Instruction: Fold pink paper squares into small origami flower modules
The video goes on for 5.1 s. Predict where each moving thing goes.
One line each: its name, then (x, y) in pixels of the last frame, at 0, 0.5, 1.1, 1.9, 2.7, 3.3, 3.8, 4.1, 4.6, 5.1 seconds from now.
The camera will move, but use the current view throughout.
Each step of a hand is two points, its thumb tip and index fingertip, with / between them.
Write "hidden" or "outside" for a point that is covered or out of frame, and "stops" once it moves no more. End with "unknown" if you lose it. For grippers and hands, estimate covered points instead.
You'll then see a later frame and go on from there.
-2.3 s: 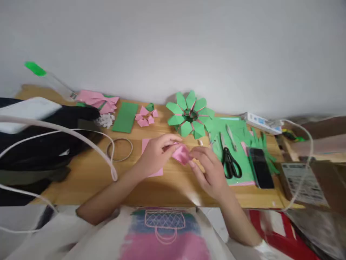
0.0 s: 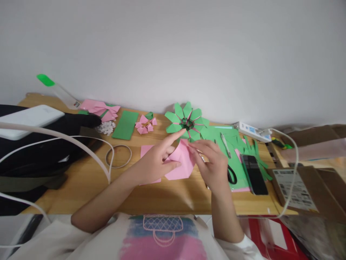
creased pink origami paper: (182, 161) (189, 148) (187, 156) (188, 157) (180, 155) (190, 155) (192, 159) (191, 159) stops
left hand: (179, 163)/(186, 132) (174, 153)/(172, 148) (174, 152)/(182, 150) (172, 156)/(175, 160) (170, 155)/(178, 151) (172, 162)/(185, 152) (172, 166)/(188, 154) (170, 167)/(187, 153) (170, 166)/(186, 153) (170, 164)/(184, 151)
right hand: (193, 150)/(188, 146) (207, 142)/(206, 141) (198, 154)/(191, 151) (212, 150)/(213, 150) (192, 154)/(187, 149) (197, 161)/(190, 157) (199, 164)/(189, 160) (199, 166)/(189, 160) (194, 167)/(187, 158) (195, 167)/(187, 156)

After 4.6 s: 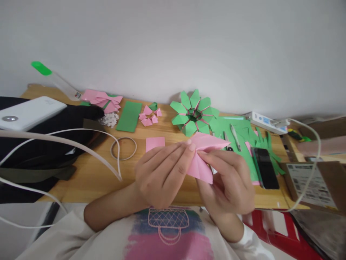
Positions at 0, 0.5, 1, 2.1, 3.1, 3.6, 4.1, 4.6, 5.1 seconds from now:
creased pink origami paper: (201, 155) (201, 154) (199, 161) (199, 159) (191, 161) (193, 162) (192, 162) (193, 168) (192, 170)
left hand: (179, 162)/(197, 148) (178, 160)/(194, 146) (197, 178)/(211, 141) (198, 163)/(206, 150) (191, 148)/(194, 152) (203, 160)/(204, 155) (196, 155)/(197, 155) (199, 177)/(205, 153) (193, 159)/(202, 156)
right hand: (205, 163)/(199, 154) (205, 163)/(198, 152) (210, 163)/(202, 155) (205, 162)/(202, 158) (204, 160)/(201, 158) (205, 160)/(201, 162) (201, 161)/(203, 161) (206, 164)/(200, 164) (206, 165)/(200, 165)

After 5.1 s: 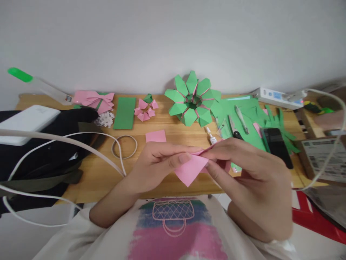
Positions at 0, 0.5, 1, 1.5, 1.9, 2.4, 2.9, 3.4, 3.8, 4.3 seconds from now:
creased pink origami paper: (191, 166) (190, 161) (200, 162) (200, 162) (199, 162) (201, 163) (198, 169) (181, 161) (191, 118) (183, 123)
left hand: (192, 154)/(203, 149) (192, 149)/(198, 150) (190, 144)/(191, 145) (195, 145)/(193, 149) (192, 142)/(193, 149) (191, 144)/(193, 149) (191, 142)/(184, 149) (171, 115)/(170, 114) (203, 139)/(202, 137) (192, 127)/(192, 128)
right hand: (207, 158)/(201, 160) (206, 153)/(203, 160) (215, 149)/(215, 147) (205, 151)/(204, 158) (202, 151)/(202, 157) (203, 148)/(202, 152) (197, 148)/(200, 156) (194, 152)/(198, 157) (198, 128)/(201, 134) (194, 135)/(196, 135)

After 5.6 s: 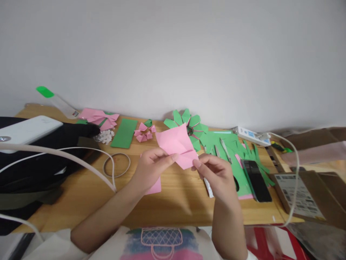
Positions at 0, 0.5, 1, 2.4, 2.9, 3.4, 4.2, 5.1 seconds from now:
creased pink origami paper: (178, 146) (187, 159) (185, 161) hidden (189, 178) (186, 168) (185, 165) (186, 174)
left hand: (179, 156)/(177, 159) (183, 168)/(182, 166) (181, 166)/(184, 166) unknown
right hand: (193, 162)/(194, 171) (194, 151)/(194, 150) (198, 158)/(194, 160) unknown

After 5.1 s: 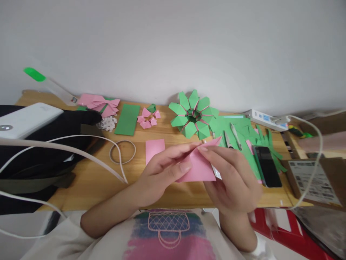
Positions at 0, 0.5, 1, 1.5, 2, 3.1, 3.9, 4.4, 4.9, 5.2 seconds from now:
creased pink origami paper: (198, 164) (198, 162) (198, 158) (196, 155) (196, 154) (202, 151) (201, 159) (199, 162) stops
left hand: (192, 163)/(201, 146) (196, 167)/(206, 148) (192, 160)/(200, 139) (190, 154)/(198, 137) (190, 149)/(195, 141) (195, 142)/(196, 138) (197, 150)/(197, 148) (198, 153)/(201, 149) (197, 154)/(202, 151) (198, 156)/(203, 153)
right hand: (207, 162)/(199, 153) (203, 160)/(197, 157) (201, 158)/(197, 154) (201, 157)/(195, 151) (198, 156)/(196, 162) unknown

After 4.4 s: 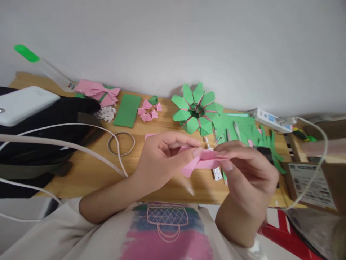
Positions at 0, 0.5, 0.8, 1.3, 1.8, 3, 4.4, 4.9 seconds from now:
creased pink origami paper: (201, 160) (203, 159) (202, 160) (201, 160) (199, 154) (182, 174) (176, 175) (179, 169)
left hand: (201, 150)/(205, 146) (200, 152)/(206, 149) (200, 153)/(206, 151) (193, 150)/(195, 154) (194, 150)/(193, 153) (180, 159)/(181, 165) (169, 162)/(169, 166) (179, 166)/(177, 167)
right hand: (221, 157)/(220, 159) (220, 163)/(213, 151) (201, 158)/(206, 156) (202, 154)/(207, 159) (203, 149)/(205, 160) (178, 167)/(183, 169) (181, 190)/(181, 174) (180, 170)/(183, 175)

